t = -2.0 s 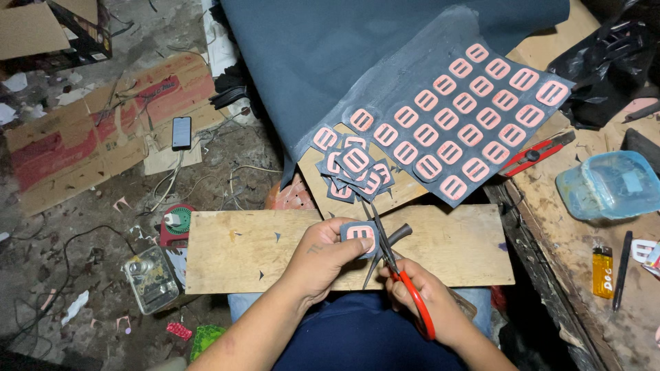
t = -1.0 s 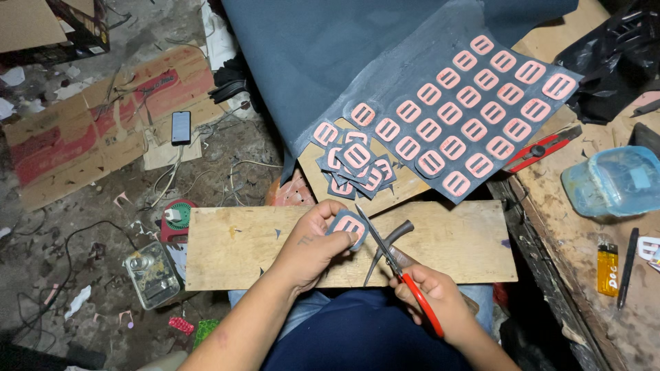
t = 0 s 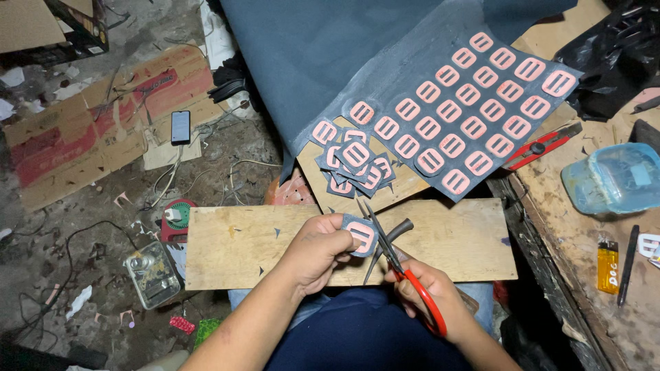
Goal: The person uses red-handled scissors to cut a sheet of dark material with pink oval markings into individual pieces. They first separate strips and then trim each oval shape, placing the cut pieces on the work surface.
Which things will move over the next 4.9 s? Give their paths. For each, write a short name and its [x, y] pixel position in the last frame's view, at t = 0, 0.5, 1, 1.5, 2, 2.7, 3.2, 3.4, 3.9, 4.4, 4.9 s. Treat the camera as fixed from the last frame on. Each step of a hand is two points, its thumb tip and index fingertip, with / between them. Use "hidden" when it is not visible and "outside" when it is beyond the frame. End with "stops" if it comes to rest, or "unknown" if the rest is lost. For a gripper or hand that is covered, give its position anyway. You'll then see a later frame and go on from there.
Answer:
red-handled scissors: [400, 270] [401, 271] [397, 269] [395, 266] [399, 270] [397, 265] [403, 271] [407, 274] [429, 264] [434, 264] [410, 271]
dark cut piece with pink oval: [359, 235] [352, 231] [355, 233] [359, 235] [352, 229] [363, 237] [354, 237] [352, 239] [375, 229] [421, 154] [421, 154]
left hand: [358, 240]/[367, 235] [348, 235]/[361, 231] [361, 228]/[367, 226] [363, 229]/[372, 228] [356, 225]/[363, 223] [370, 234]/[375, 235] [361, 236]/[367, 236] [361, 242]/[365, 243] [374, 232]/[378, 223] [418, 203]/[416, 195] [361, 217]/[363, 206]
right hand: [400, 283]/[388, 280] [399, 286]/[395, 283] [394, 284]/[386, 279] [390, 282]/[383, 274] [396, 285]/[389, 281] [394, 280]/[383, 270] [401, 287]/[394, 283] [406, 291]/[400, 287] [434, 272]/[413, 273] [452, 275]/[411, 273] [428, 281]/[396, 289]

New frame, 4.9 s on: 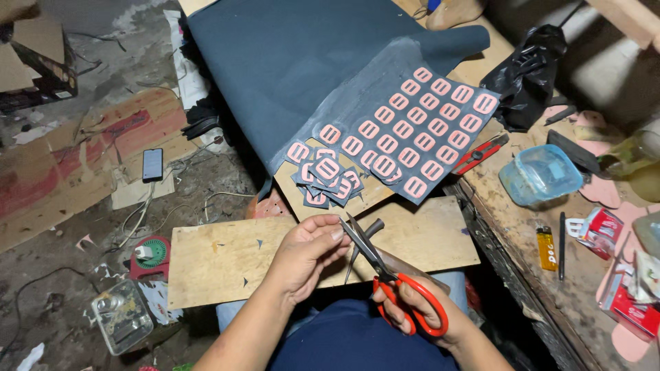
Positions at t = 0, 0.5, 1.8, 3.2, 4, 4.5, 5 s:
red-handled scissors: [387, 278] [425, 275] [406, 228] [357, 194] [360, 198] [361, 209] [358, 212]
dark cut piece with pink oval: [326, 168] [326, 168] [326, 168] [321, 171] [323, 179] [321, 192] [322, 195]
left hand: [337, 232]/[338, 222] [319, 239]/[319, 231] [318, 234]/[318, 232] [326, 168]/[329, 171] [328, 173]/[333, 176] [328, 192]/[332, 184] [333, 195]/[337, 193]
right hand: [403, 285]/[376, 298] [435, 283]/[408, 293] [407, 246]/[408, 244] [354, 206]/[349, 209] [362, 205]/[352, 216] [360, 222]/[355, 225] [358, 225]/[358, 228]

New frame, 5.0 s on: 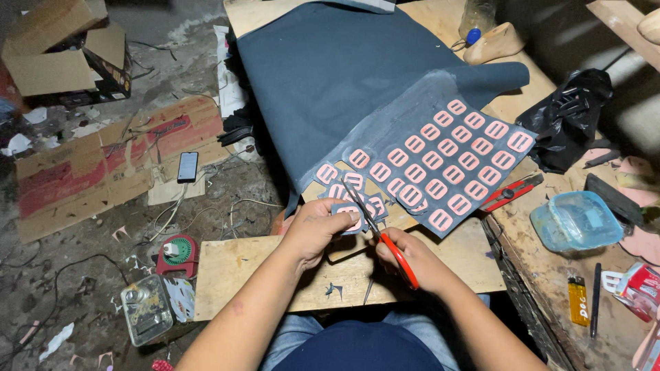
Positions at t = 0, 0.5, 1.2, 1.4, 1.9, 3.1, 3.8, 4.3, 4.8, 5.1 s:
red-handled scissors: [378, 234] [382, 238] [378, 233] [382, 236] [385, 237] [388, 239] [436, 182] [390, 222] [374, 248] [374, 254]
dark cut piece with pink oval: [346, 216] [345, 215] [346, 217] [345, 216] [345, 215] [356, 233] [414, 188] stops
dark cut piece with pink oval: hidden hidden hidden hidden hidden [352, 201] [353, 200] [347, 208] [343, 223] [344, 230]
left hand: [356, 215]/[360, 213] [348, 214]/[353, 215] [352, 218]/[356, 213] [348, 216]/[353, 215] [348, 216]/[350, 206] [358, 234]/[363, 225] [354, 208]/[354, 178] [352, 212]/[352, 186] [344, 218]/[347, 217] [346, 223]/[353, 225]
right hand: [378, 247]/[377, 250] [383, 251]/[379, 257] [377, 248]/[379, 254] [381, 247]/[378, 254] [384, 250]/[381, 256] [382, 258]/[382, 254] [420, 200]/[431, 194] [385, 236]/[387, 243] [373, 258]/[366, 263] [373, 266]/[364, 266]

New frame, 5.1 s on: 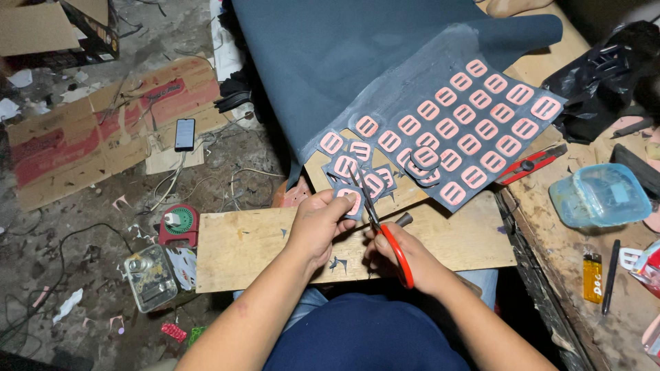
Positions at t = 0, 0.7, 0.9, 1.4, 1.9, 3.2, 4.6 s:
red-handled scissors: [378, 227] [384, 231] [388, 233] [388, 230] [387, 230] [380, 220] [361, 103]
left hand: [351, 196]/[358, 197] [351, 198]/[356, 200] [353, 199]/[357, 199] [356, 207]/[358, 196] [359, 209]/[364, 207] [353, 198]/[360, 199] [346, 175]/[349, 167]
right hand: [378, 239]/[368, 238] [385, 237]/[375, 247] [389, 243]/[384, 251] [386, 242]/[377, 242] [385, 242]/[381, 248] [376, 233]/[369, 230] [350, 114]/[379, 117]

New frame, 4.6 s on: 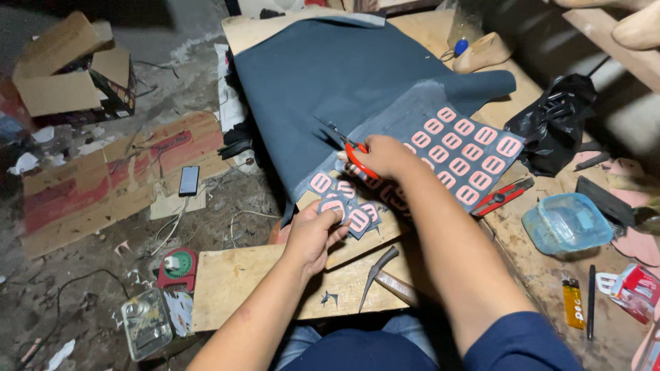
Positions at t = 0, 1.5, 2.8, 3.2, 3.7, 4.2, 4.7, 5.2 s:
red-handled scissors: [350, 147] [364, 234] [346, 209] [323, 211] [359, 197] [355, 212] [365, 207] [356, 232]
dark cut piece with pink oval: [332, 210] [331, 220] hidden hidden hidden hidden [353, 236] [314, 226]
left hand: [338, 212]/[341, 205] [336, 218]/[342, 219] [330, 223]/[331, 218] [258, 223]/[258, 223] [323, 230]/[317, 223] [338, 245]/[338, 225] [347, 241]/[342, 227] [317, 221]/[317, 219]
right hand: [340, 158]/[367, 159] [360, 246]/[360, 250] [349, 231]/[362, 203] [337, 228]/[344, 204] [368, 214]/[378, 196] [362, 224]/[367, 203] [355, 232]/[370, 215] [352, 243]/[353, 250]

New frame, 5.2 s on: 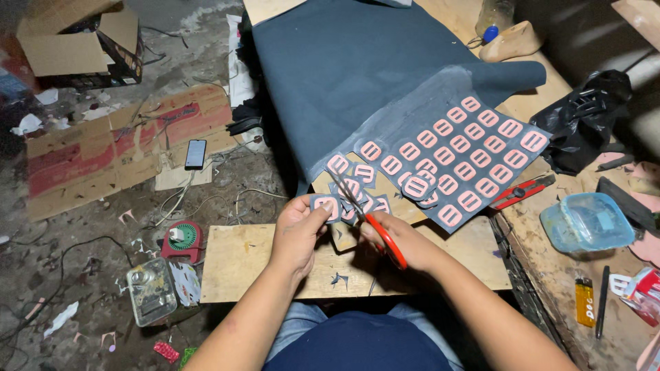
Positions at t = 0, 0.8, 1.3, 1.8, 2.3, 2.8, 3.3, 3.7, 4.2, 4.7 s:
red-handled scissors: [365, 217] [366, 224] [358, 228] [359, 227] [360, 228] [359, 231] [366, 232] [359, 235] [360, 237] [366, 240]
dark cut piece with pink oval: [325, 208] [323, 212] [315, 213] [321, 217] [321, 217] [322, 216] [319, 219] [321, 212] [326, 219] [322, 221]
right hand: [361, 228]/[360, 235] [368, 238]/[374, 248] [353, 242]/[358, 246] [360, 240]/[355, 247] [359, 239]/[355, 249] [357, 245]/[363, 251] [364, 246]/[370, 254] [357, 249]/[359, 254] [360, 245]/[356, 255] [371, 245]/[366, 262]

